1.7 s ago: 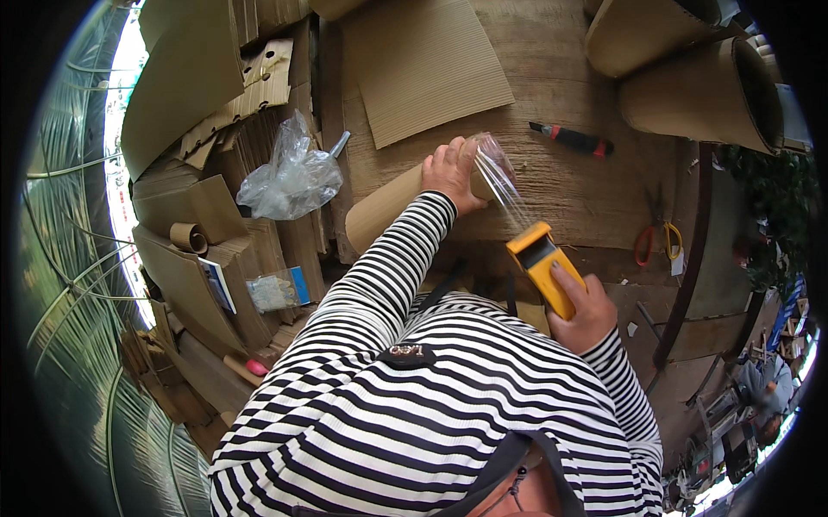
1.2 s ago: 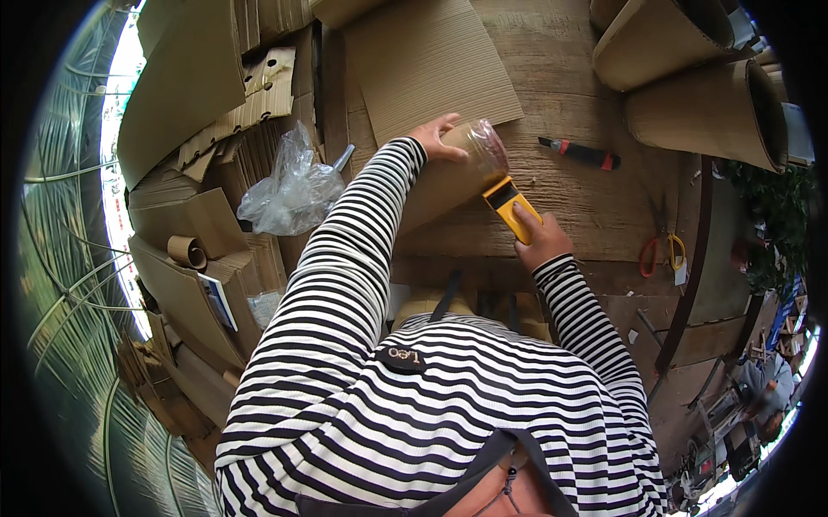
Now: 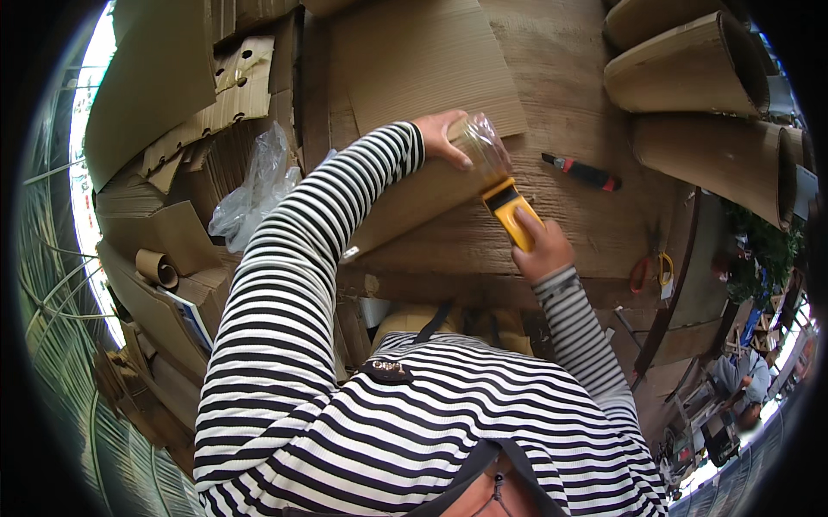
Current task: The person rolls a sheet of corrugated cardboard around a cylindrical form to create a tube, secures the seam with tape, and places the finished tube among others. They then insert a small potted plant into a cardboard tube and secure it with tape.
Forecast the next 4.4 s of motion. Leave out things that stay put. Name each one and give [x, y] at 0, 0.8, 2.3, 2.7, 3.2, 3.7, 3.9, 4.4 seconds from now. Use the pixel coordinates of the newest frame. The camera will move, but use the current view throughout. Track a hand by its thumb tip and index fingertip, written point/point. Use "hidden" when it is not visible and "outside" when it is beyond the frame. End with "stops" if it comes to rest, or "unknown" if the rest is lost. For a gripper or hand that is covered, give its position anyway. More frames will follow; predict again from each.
rolled cardboard tube: [420, 194] [423, 217] [446, 263] [453, 255] [478, 218] [475, 202] [477, 202] [446, 271]
yellow tape dispenser: [511, 213] [555, 305] [543, 276] [574, 282] [580, 236] [518, 333] [492, 273] [571, 314]
left hand: [465, 167]/[471, 125] [486, 219]/[481, 152] [487, 298]/[500, 241] [499, 287]/[521, 237] [527, 268]/[554, 212] [540, 240]/[555, 187] [543, 255]/[561, 201] [482, 311]/[496, 258]
right hand: [516, 248]/[519, 210] [557, 340]/[564, 302] [566, 302]/[561, 269] [591, 302]/[581, 278] [584, 250]/[586, 221] [520, 341]/[526, 314] [494, 283]/[497, 258] [575, 339]/[583, 303]

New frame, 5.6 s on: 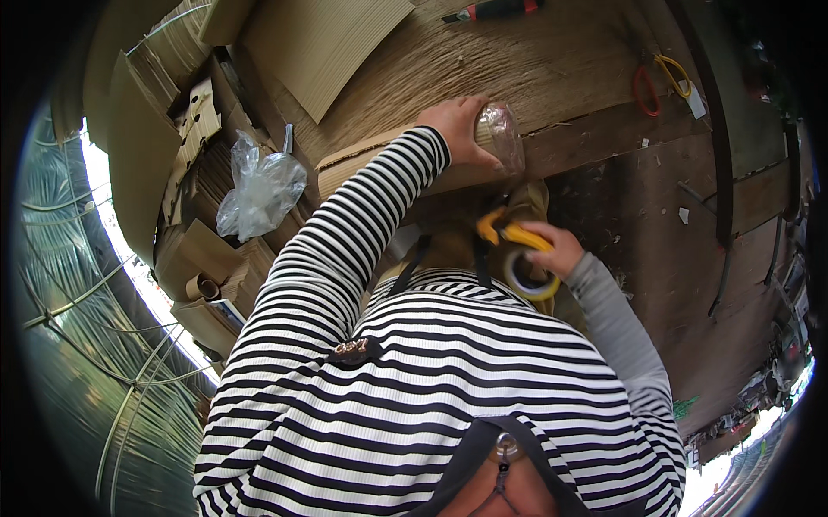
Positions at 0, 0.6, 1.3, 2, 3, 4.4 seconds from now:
rolled cardboard tube: [420, 158] [427, 158] [404, 125] [511, 111] [574, 209] [583, 100]
yellow tape dispenser: [520, 248] [547, 237] [577, 171] [621, 182] [683, 188] [667, 232]
left hand: [492, 161]/[479, 98] [453, 139]/[425, 84] [346, 157]/[322, 126] [431, 59]/[431, 27] [497, 164]/[562, 120] outside
right hand: [530, 260]/[522, 228] [548, 252]/[555, 214] [578, 205]/[590, 162] [618, 207]/[638, 176] [690, 239]/[695, 163] [665, 253]/[687, 217]

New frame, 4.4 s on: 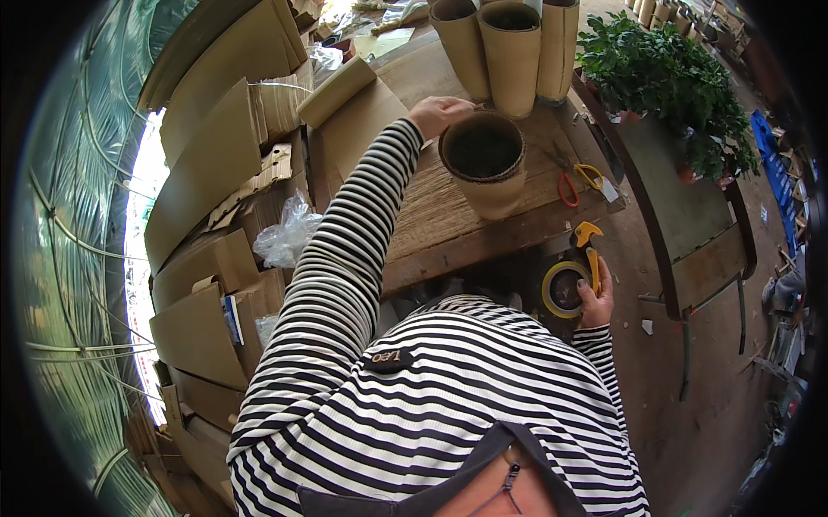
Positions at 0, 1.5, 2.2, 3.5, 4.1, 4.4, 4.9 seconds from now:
rolled cardboard tube: [486, 165] [456, 243] [455, 237] [464, 225] [424, 230] [425, 216] [418, 212]
yellow tape dispenser: [580, 268] [510, 212] [520, 212] [537, 261] [456, 207] [460, 206] [493, 250]
left hand: [464, 108]/[472, 110] [461, 182]/[480, 194] [423, 185]/[422, 185] [452, 267]/[462, 257] [408, 249]/[416, 222] [428, 254]/[444, 242] [419, 256]/[428, 242]
right hand: [579, 280]/[595, 256] [535, 243]/[525, 198] [554, 236]/[532, 195] [552, 278]/[539, 246] [474, 212]/[453, 190] [472, 211]/[452, 191] [511, 266]/[499, 237]

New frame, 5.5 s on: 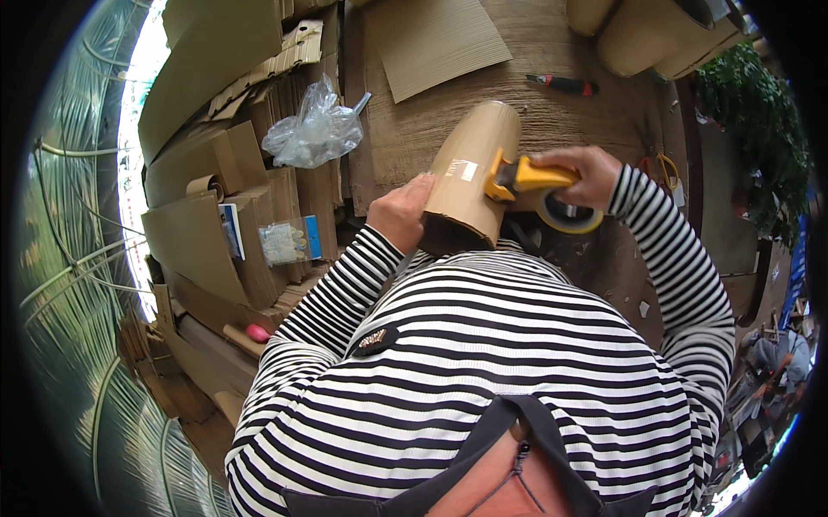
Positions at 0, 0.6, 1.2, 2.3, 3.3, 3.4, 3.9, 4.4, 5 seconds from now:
rolled cardboard tube: [472, 177] [446, 167] [469, 73] [473, 123] [469, 110] [459, 110] [457, 96] [419, 77] [481, 86]
yellow tape dispenser: [541, 185] [563, 206] [587, 138] [581, 159] stops
small white plant tag: [361, 103] [361, 103] [361, 103] [361, 103] [361, 103] [366, 102] [389, 96] [378, 38] [508, 204]
left hand: [425, 201]/[431, 174] [398, 179]/[398, 165] [441, 49]/[426, 48] [429, 105]/[426, 93] [401, 98]/[401, 97] [380, 97]/[381, 96] [391, 105]/[389, 103] [426, 38]/[418, 15] [489, 89]/[497, 42]
right hand: [561, 200]/[535, 162] [582, 216]/[571, 195] [590, 139]/[597, 138] [671, 207]/[679, 203] [518, 58]/[492, 42] [511, 60]/[479, 43] [493, 67]/[478, 47] [439, 27]/[442, 23] [507, 215]/[506, 186]

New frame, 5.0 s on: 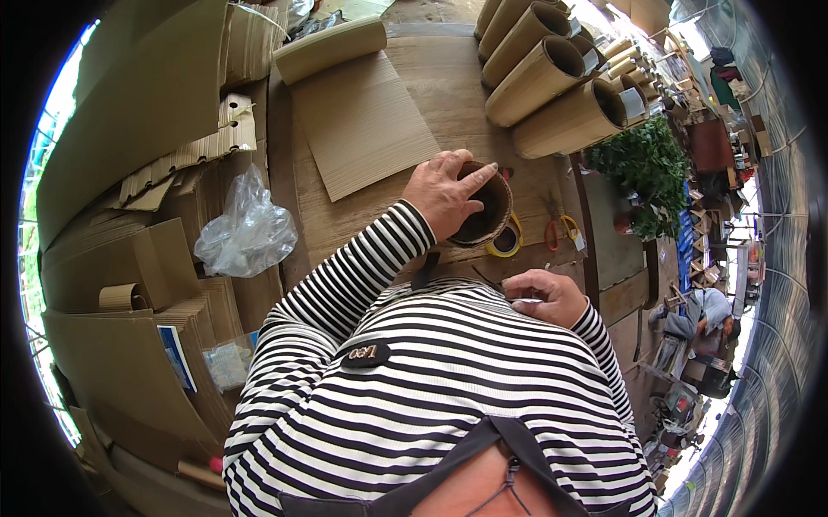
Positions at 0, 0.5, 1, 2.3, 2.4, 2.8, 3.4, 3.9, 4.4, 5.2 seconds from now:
rolled cardboard tube: [479, 207] [481, 211] [481, 212] [632, 179] [628, 172] [607, 160] stops
small white plant tag: [528, 301] [519, 182] [492, 167] [672, 172] [666, 165] [665, 163] stops
corrugated cardboard sheet with curled end: [358, 114] [358, 114] [358, 114] [358, 114] [358, 114] [358, 114] [363, 115] [361, 150] [361, 188] [378, 176]
left hand: [476, 205]/[491, 167] [462, 192]/[484, 184] [465, 192]/[486, 178] [437, 267]/[436, 253] [439, 268]/[437, 254] [426, 263]/[423, 252] [396, 185]/[389, 168] [385, 229]/[374, 206] [398, 273]/[386, 260] [555, 253]/[553, 248]
right hand: [513, 307]/[505, 285] [528, 183]/[530, 174] [490, 166]/[501, 159] [634, 177]/[638, 184] [630, 171]/[633, 175] [654, 171]/[658, 154] [744, 322]/[762, 293] [713, 434]/[724, 425] [626, 337]/[623, 317] [614, 300]/[610, 293]

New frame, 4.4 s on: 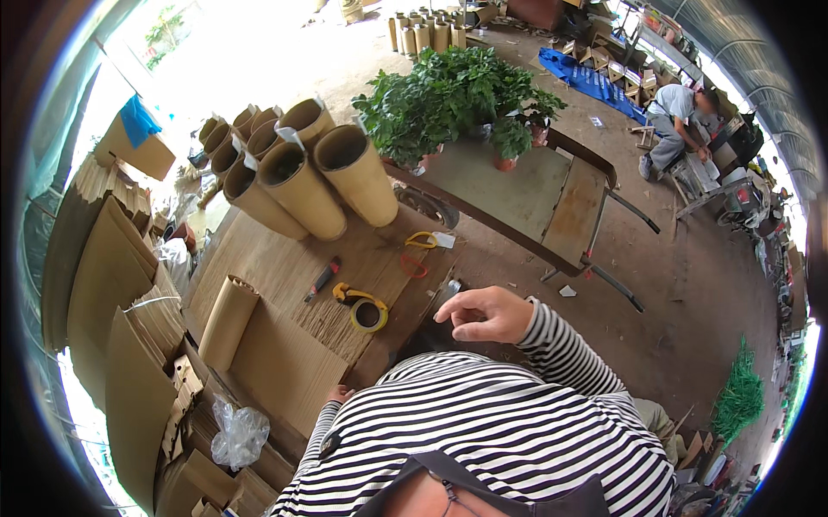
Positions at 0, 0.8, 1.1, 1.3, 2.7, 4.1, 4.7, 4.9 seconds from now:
small leafy potted plant: [540, 114] [540, 114] [540, 114] [540, 114] [572, 167] [372, 275] [340, 322] [310, 346]
left hand: [355, 390]/[346, 386] [441, 274]/[441, 269] [443, 258]/[440, 255] [437, 290]/[431, 290] [469, 252]/[464, 255] [396, 280]/[407, 262] [370, 338]/[377, 324] [334, 346]/[339, 332]
right hand: [455, 337]/[439, 318] [534, 250]/[530, 246] [531, 179]/[529, 180] [538, 162]/[536, 166] [572, 182]/[573, 185] [443, 278]/[403, 243] [386, 318]/[361, 303] [344, 335]/[318, 318]

